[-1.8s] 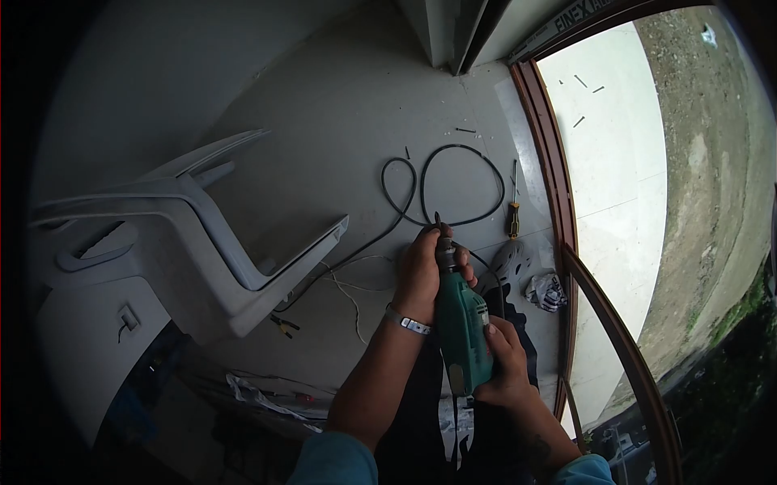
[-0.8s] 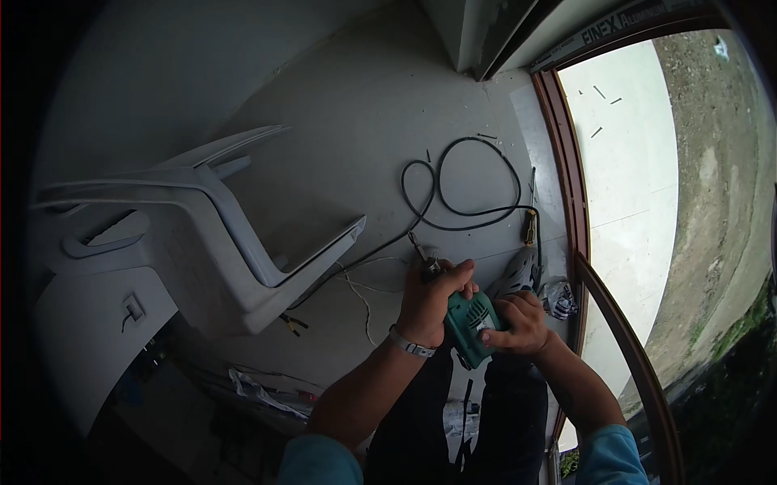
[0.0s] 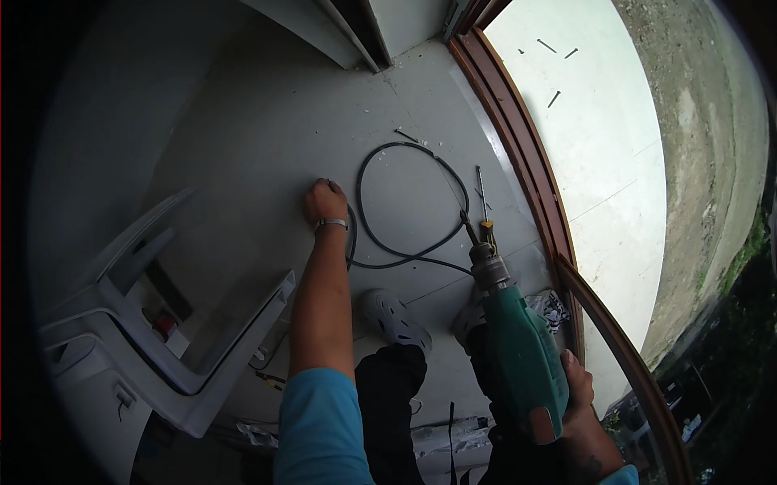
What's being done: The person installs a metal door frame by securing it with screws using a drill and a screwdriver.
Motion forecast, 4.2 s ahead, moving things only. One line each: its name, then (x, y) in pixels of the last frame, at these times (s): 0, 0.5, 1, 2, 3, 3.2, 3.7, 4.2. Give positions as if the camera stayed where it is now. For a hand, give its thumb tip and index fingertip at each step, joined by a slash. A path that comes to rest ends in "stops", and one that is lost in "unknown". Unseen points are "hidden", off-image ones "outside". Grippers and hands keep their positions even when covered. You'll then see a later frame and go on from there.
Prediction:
left hand: (336, 185)/(329, 188) outside unknown

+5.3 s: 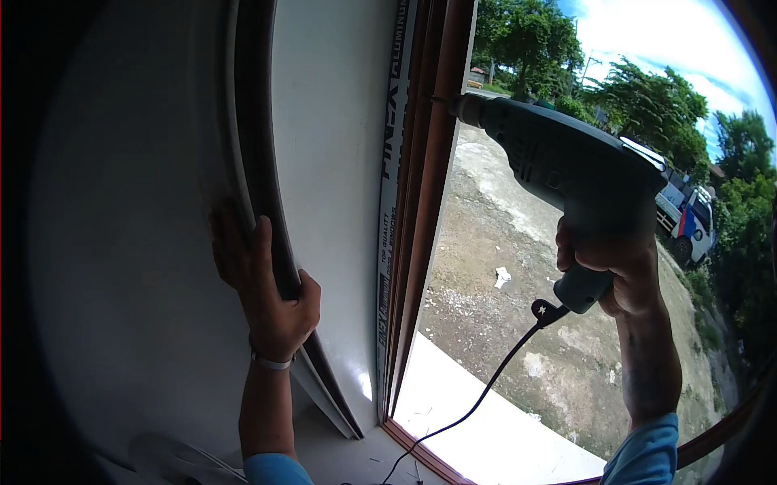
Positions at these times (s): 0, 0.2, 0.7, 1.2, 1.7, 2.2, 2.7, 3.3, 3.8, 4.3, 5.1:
green corded electric drill: (575, 165) (574, 166) (574, 167) (603, 348) (580, 429) (592, 436) (508, 466) outside (400, 477) (410, 472) (431, 460)
dark screwdriver bit: (442, 101) (442, 100) (443, 99) (538, 268) (539, 382) (555, 381) (471, 414) (406, 444) (382, 453) hidden hidden
left hand: (295, 270)/(258, 217) (294, 270)/(258, 218) (294, 271)/(253, 220) (313, 268)/(292, 223) (398, 214)/(382, 154) (386, 207)/(378, 156) (448, 411)/(440, 405) (398, 468)/(394, 473) (394, 457)/(390, 462) (387, 457)/(398, 464) (411, 471)/(408, 472)
right hand: (586, 258)/(569, 192) (584, 257)/(569, 194) (584, 263)/(572, 190) (600, 402)/(589, 354) (573, 471)/(568, 437) (578, 480)/(581, 442) outside/(525, 460) outside outside/(403, 474) (416, 484)/(414, 468) (430, 474)/(435, 460)

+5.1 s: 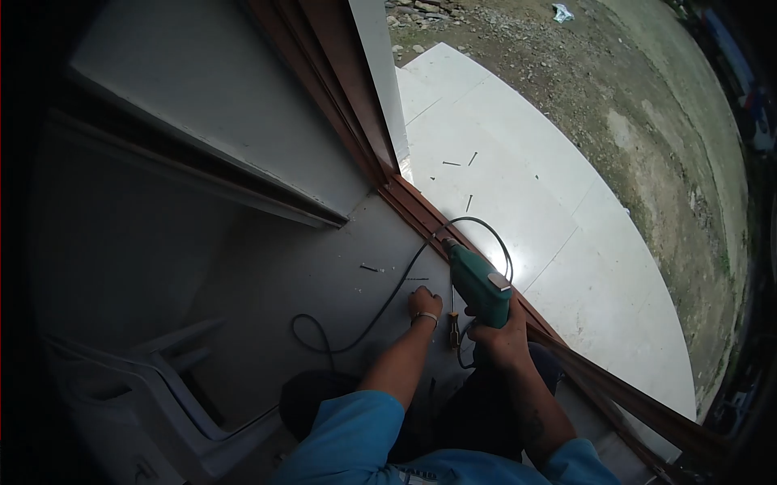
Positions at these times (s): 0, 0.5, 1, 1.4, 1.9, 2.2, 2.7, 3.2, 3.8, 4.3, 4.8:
green corded electric drill: (478, 285) (483, 286) (439, 316) (417, 321) (328, 303) (365, 293) outside (357, 450) (406, 376) (394, 367) (382, 379)
thin twist drill bit: (418, 279) (394, 246) (367, 206) (325, 195) (171, 93) hidden hidden (66, 186) (281, 229) (281, 216) (263, 227)
left hand: (435, 294)/(429, 297) (421, 274)/(420, 284) (376, 206)/(387, 205) (337, 194)/(354, 198) (238, 111)/(253, 117) (191, 31)/(214, 36) unknown
right hand: (473, 333)/(489, 283) (479, 335)/(501, 278) (457, 366)/(465, 302) (426, 369)/(452, 316) (348, 379)/(365, 297) (346, 358)/(391, 274) (361, 415)/outside (424, 429)/(430, 453) (452, 401)/(422, 379) (437, 397)/(423, 372) (425, 392)/(406, 386)

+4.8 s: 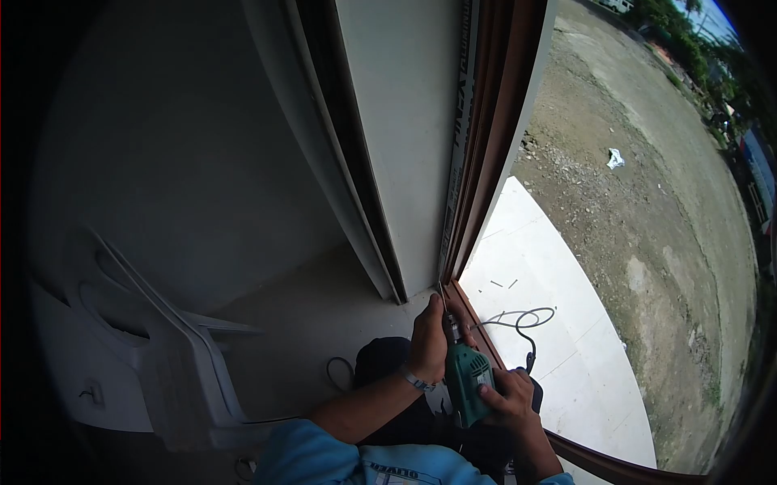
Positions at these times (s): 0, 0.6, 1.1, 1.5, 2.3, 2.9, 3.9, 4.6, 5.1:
green corded electric drill: (469, 382) (482, 395) (484, 384) (481, 385) (469, 381) (465, 381) (536, 247) (535, 244) (522, 248)
thin twist drill bit: (443, 298) (454, 295) (460, 277) (454, 277) (432, 300) (430, 297) (487, 137) stops
left hand: (434, 295)/(459, 313) (440, 290)/(479, 295) (455, 278)/(482, 304) (448, 278)/(472, 298) (463, 325)/(465, 337) (461, 316)/(462, 331) (392, 150)/(314, 114) (375, 166)/(325, 116) (380, 165)/(323, 116)
right hand: (473, 405)/(478, 388) (475, 415)/(503, 396) (475, 417)/(508, 385) (471, 424)/(500, 385) (478, 405)/(479, 389) (477, 411)/(479, 383) (522, 301)/(557, 241) (537, 300)/(564, 232) (522, 297)/(562, 238)

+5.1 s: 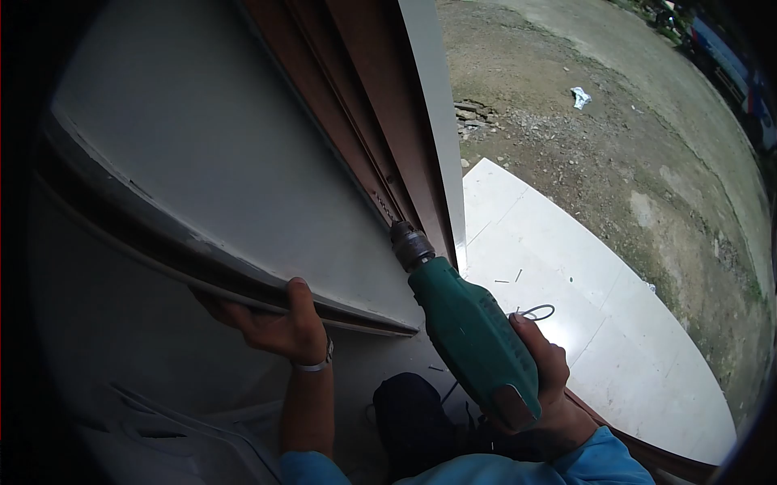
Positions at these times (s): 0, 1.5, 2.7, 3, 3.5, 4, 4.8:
green corded electric drill: (474, 337) (474, 317) (486, 288) (489, 285) (487, 285) (486, 285) (505, 398)
thin twist drill bit: (384, 207) (397, 199) (385, 201) (386, 202) (382, 197) (381, 193) (424, 269)
left hand: (290, 282)/(209, 265) (286, 285)/(206, 273) (294, 282)/(220, 274) (297, 284)/(221, 275) (296, 284)/(215, 276) (295, 285)/(215, 275) (434, 378)/(453, 339)
right hand: (488, 388)/(522, 314) (484, 373)/(494, 292) (494, 347)/(513, 259) (498, 346)/(513, 255) (502, 349)/(510, 255) (499, 356)/(506, 259) (514, 418)/(539, 398)

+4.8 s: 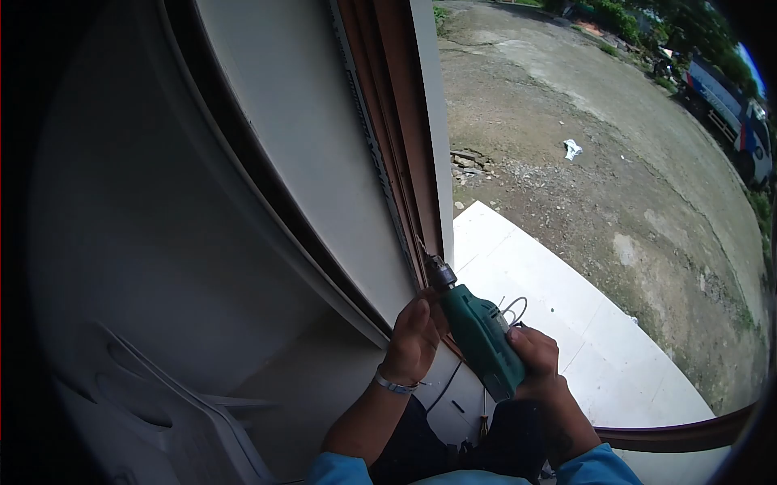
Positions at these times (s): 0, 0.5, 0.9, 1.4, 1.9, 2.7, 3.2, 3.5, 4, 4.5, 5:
green corded electric drill: (481, 337) (465, 386) (453, 394) (457, 404) (472, 383) (474, 382) (468, 388) (472, 383) (471, 382) (465, 378) (457, 381)
dark screwdriver bit: (458, 406) (458, 406) (458, 406) (458, 406) (458, 406) (445, 372) (433, 342) (449, 336) (451, 334) (446, 322) (430, 331)
thin twist drill bit: (420, 244) (432, 328) (420, 349) (422, 367) (421, 379) (419, 395) hidden hidden hidden hidden hidden
left hand: (424, 303)/(439, 284) (454, 335)/(456, 347) (444, 352)/(438, 362) (446, 366)/(440, 374) (442, 403)/(456, 410) (444, 364)/(449, 369) (425, 335)/(434, 338) (443, 333)/(451, 335) (445, 326)/(453, 330) (452, 332)/(464, 343) (451, 339)/(449, 351)
right hand: (491, 367)/(508, 325) (480, 409)/(475, 382) (466, 416)/(462, 386) (474, 430)/(463, 393) (487, 405)/(480, 375) (489, 409)/(486, 374) (480, 408)/(480, 375) (475, 412)/(484, 372) (473, 410)/(481, 375) (471, 409)/(473, 378) (470, 404)/(463, 383)

